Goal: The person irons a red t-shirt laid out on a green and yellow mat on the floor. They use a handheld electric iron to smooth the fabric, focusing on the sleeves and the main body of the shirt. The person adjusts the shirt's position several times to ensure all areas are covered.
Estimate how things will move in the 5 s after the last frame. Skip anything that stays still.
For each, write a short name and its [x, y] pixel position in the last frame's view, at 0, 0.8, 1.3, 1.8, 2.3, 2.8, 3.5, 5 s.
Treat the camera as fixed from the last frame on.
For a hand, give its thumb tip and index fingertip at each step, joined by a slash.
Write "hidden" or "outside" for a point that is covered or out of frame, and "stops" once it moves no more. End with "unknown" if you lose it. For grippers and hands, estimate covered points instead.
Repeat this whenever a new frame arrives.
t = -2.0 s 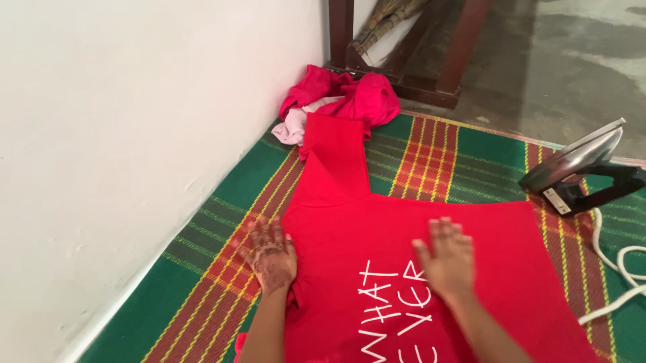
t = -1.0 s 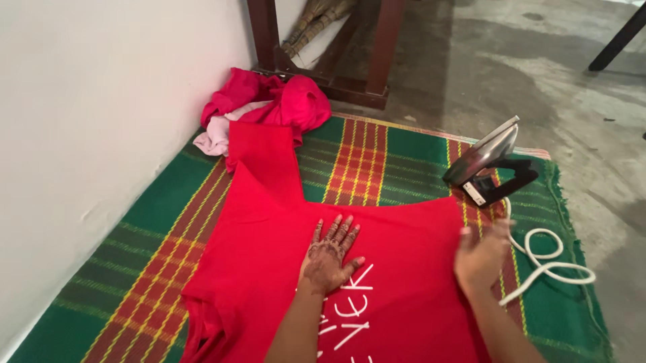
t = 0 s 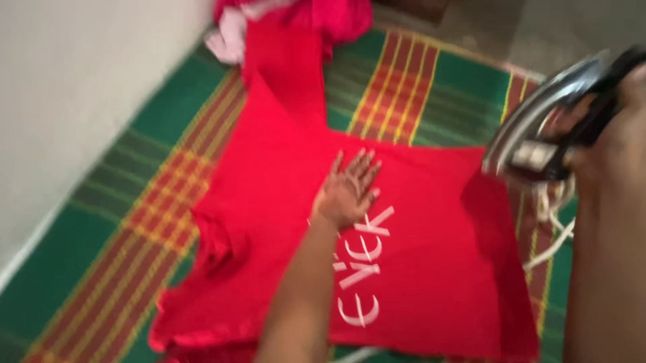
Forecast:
chrome electric iron with black handle: [560, 121] [397, 206] [479, 201] [520, 213] [487, 224] [437, 183] [501, 217] [449, 245]
left hand: [375, 190]/[375, 160] [313, 161]/[313, 135] [322, 162]/[321, 136] [326, 161]/[325, 136] [292, 162]/[310, 141] [284, 145]/[291, 134] [315, 168]/[318, 143] [309, 171]/[291, 139]
right hand: [626, 75]/[595, 93] [414, 176]/[426, 156] [508, 146]/[509, 173] [561, 156]/[555, 188] [505, 164]/[500, 202] [451, 166]/[469, 127] [529, 175]/[538, 175] [461, 195]/[475, 194]

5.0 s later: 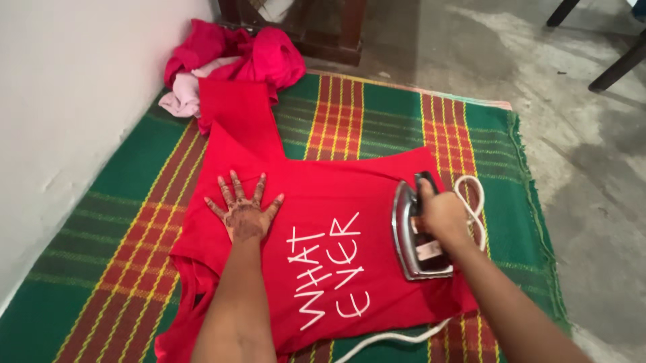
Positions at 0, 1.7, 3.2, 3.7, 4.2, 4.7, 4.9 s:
red t-shirt with white lettering: [318, 237] [318, 237] [359, 233] [365, 238] [353, 241] [348, 244] [345, 236]
chrome electric iron with black handle: [420, 229] [468, 113] [459, 123] stops
left hand: [283, 198]/[261, 172] [286, 220]/[258, 182] [269, 214]/[260, 185] [260, 259]/[259, 249] [245, 186]/[237, 183] [243, 154]/[236, 137] [244, 154]/[241, 135]
right hand: [417, 192]/[428, 190] [491, 107]/[503, 103] [348, 200]/[361, 181] [327, 225]/[328, 199] [322, 185]/[331, 177] [306, 147]/[299, 135] [307, 147]/[295, 136]

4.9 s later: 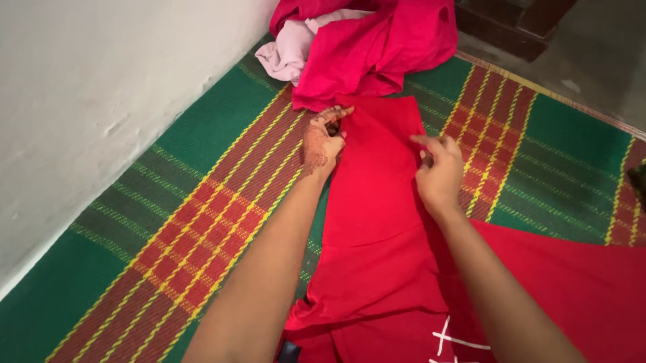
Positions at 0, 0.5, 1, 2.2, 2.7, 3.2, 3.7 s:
red t-shirt with white lettering: [434, 277] [436, 273] [473, 292] [461, 291] stops
chrome electric iron with black handle: [639, 182] [639, 182] [639, 182] outside outside outside [368, 195]
left hand: [343, 136]/[347, 113] [362, 141]/[363, 108] [405, 228]/[402, 195] [409, 233]/[412, 198] [410, 228]/[412, 194] [347, 153]/[368, 138] [349, 104]/[364, 97]
right hand: [427, 155]/[417, 137] [418, 166]/[426, 137] [406, 228]/[414, 200] outside outside outside [368, 151]/[374, 168]

